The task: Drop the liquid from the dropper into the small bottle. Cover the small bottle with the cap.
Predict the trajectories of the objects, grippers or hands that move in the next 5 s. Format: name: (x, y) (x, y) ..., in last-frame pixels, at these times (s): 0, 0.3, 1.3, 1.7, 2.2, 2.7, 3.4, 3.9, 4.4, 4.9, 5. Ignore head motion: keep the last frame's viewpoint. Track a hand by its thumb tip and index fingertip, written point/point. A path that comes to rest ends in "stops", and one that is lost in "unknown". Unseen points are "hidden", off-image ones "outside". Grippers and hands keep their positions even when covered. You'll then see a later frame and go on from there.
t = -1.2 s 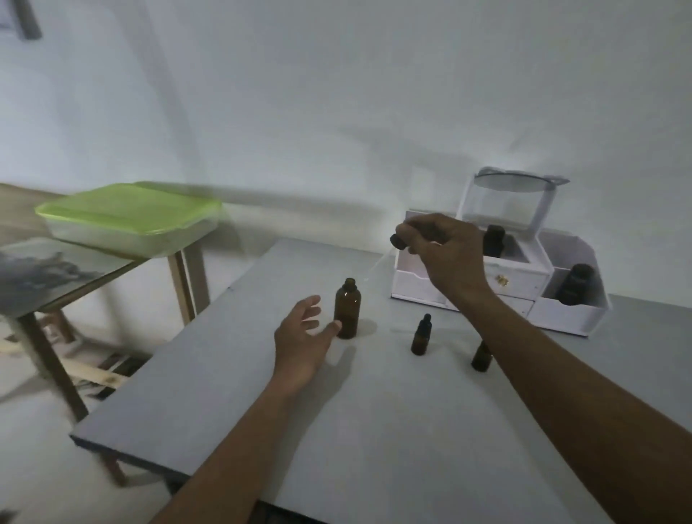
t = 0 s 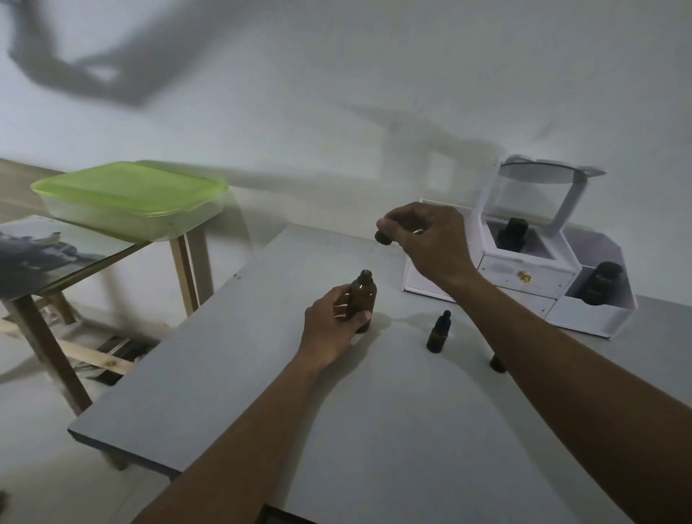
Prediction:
large black dropper cap with glass pipette: (383, 238) (366, 274) stops
small black dropper cap: hidden hidden (621, 429) (642, 394) (627, 344) (590, 365) (596, 362) stops
left hand: (368, 314)/(354, 286) (369, 312)/(353, 286) (548, 389)/(534, 376) (579, 395)/(559, 357) (594, 387)/(568, 351) (592, 381)/(587, 365) stops
right hand: (384, 218)/(383, 222) (361, 261)/(365, 258) (658, 442)/(606, 414) (641, 403)/(634, 387) (628, 343)/(625, 331) (589, 362)/(591, 350) (587, 364)/(604, 342) (583, 364)/(597, 343) (589, 361)/(606, 342) (592, 364)/(597, 346) (583, 361)/(599, 350)

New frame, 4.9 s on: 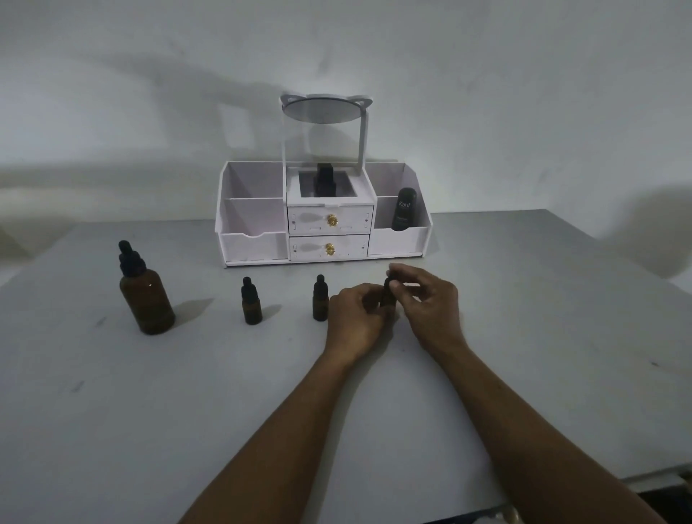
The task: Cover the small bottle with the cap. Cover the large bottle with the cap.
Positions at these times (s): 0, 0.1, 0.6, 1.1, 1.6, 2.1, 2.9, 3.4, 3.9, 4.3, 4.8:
left hand: (397, 300)/(394, 289) (396, 301)/(393, 290) (396, 300)/(392, 287) (394, 304)/(394, 289) (392, 302)/(392, 289) (344, 327)/(329, 300) (149, 307)/(120, 263) (150, 309)/(123, 270) (150, 307)/(127, 272) (148, 309)/(121, 274) (145, 311)/(124, 274)
right hand: (393, 283)/(394, 266) (385, 284)/(396, 268) (394, 285)/(394, 264) (390, 284)/(396, 266) (389, 286)/(392, 271) (388, 275)/(395, 261) (126, 259)/(118, 230) (134, 257)/(116, 237) (114, 261)/(115, 243) (109, 265)/(120, 241) (127, 263)/(116, 241)

